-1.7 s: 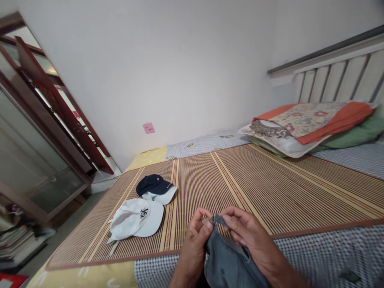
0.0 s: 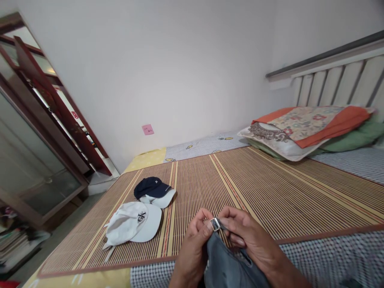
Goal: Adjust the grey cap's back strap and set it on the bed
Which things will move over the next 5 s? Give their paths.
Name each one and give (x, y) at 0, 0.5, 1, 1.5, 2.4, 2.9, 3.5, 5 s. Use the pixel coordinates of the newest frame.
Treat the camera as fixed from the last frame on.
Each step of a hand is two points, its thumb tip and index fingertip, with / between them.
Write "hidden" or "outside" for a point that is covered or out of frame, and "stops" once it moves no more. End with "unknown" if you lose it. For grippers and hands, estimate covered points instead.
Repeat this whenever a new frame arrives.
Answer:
grey baseball cap: (230, 264) (231, 258) (224, 257) (220, 244) (223, 244) (222, 245) (226, 246) (229, 241)
left hand: (212, 222)/(211, 223) (212, 211)/(210, 214) (212, 216)/(208, 217) (206, 199)/(204, 201) (213, 203)/(213, 211) (213, 213)/(211, 204) (211, 205)/(211, 209) (220, 209)/(219, 205)
right hand: (218, 218)/(222, 226) (215, 204)/(219, 211) (212, 207)/(210, 212) (205, 197)/(200, 197) (211, 180)/(211, 192) (212, 192)/(211, 195) (215, 196)/(212, 202) (223, 205)/(220, 207)

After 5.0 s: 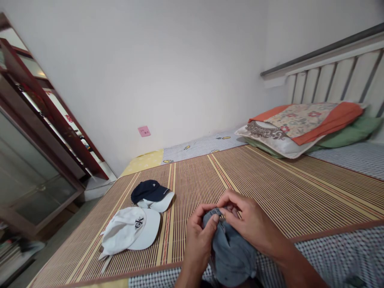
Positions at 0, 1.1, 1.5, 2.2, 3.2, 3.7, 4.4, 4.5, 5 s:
grey baseball cap: (231, 250) (230, 249) (233, 252) (221, 247) (238, 261) (239, 264) (237, 270) stops
left hand: (220, 214)/(218, 209) (220, 218)/(217, 210) (219, 216)/(216, 210) (216, 212)/(209, 211) (203, 216)/(210, 220) (209, 226)/(203, 221) (214, 228)/(207, 226) (213, 229)/(207, 223) (212, 232)/(208, 223)
right hand: (223, 209)/(220, 212) (224, 211)/(220, 214) (222, 211)/(216, 214) (218, 221)/(212, 228) (221, 224)/(225, 231) (222, 220)/(221, 220) (218, 231)/(215, 227) (219, 232)/(215, 227) (216, 224)/(218, 224)

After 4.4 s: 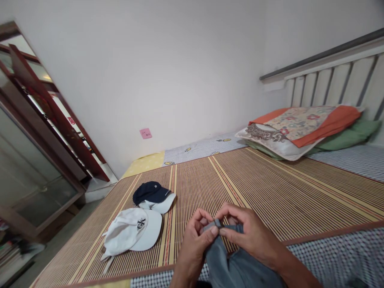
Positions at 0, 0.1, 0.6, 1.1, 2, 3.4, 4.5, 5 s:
left hand: (216, 225)/(210, 224) (215, 227)/(209, 221) (214, 229)/(211, 222) (220, 228)/(214, 223) (219, 226)/(213, 220) (212, 222)/(207, 216) (216, 220)/(212, 229) (220, 225)/(214, 236)
right hand: (221, 229)/(217, 226) (221, 230)/(218, 225) (219, 222)/(221, 222) (221, 221)/(223, 229) (221, 216)/(219, 220) (221, 221)/(220, 225) (225, 226)/(221, 223) (227, 232)/(221, 227)

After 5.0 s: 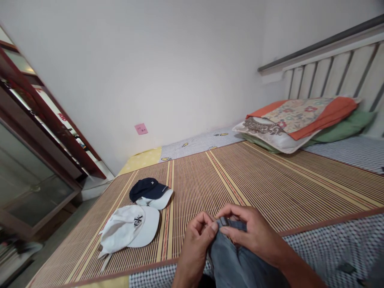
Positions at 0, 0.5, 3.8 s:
grey baseball cap: (240, 262) (242, 261) (193, 193)
left hand: (218, 222)/(211, 233) (217, 226)/(209, 232) (168, 191)/(177, 183)
right hand: (224, 229)/(218, 224) (224, 229)/(218, 224) (202, 176)/(195, 176)

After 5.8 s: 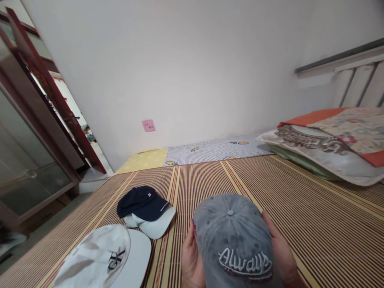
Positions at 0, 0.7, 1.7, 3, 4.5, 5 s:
grey baseball cap: (234, 242) (230, 241) (231, 239) (198, 239) (264, 181) (271, 182)
left hand: (195, 218)/(208, 217) (186, 221)/(206, 214) (181, 222)/(205, 210) (161, 223)/(177, 216) (203, 225)/(208, 224) (208, 226)/(211, 224)
right hand: (257, 207)/(236, 200) (247, 213)/(231, 206) (253, 211)/(230, 204) (235, 250)/(223, 239) (289, 189)/(291, 187) (289, 197)/(296, 193)

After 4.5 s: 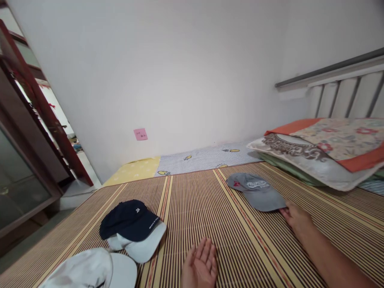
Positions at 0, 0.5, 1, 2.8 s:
left hand: (195, 243)/(202, 241) (200, 244)/(204, 240) (201, 244)/(206, 242) (203, 248)/(207, 244)
right hand: (280, 198)/(281, 195) (280, 206)/(286, 202) (275, 202)/(280, 199) unknown

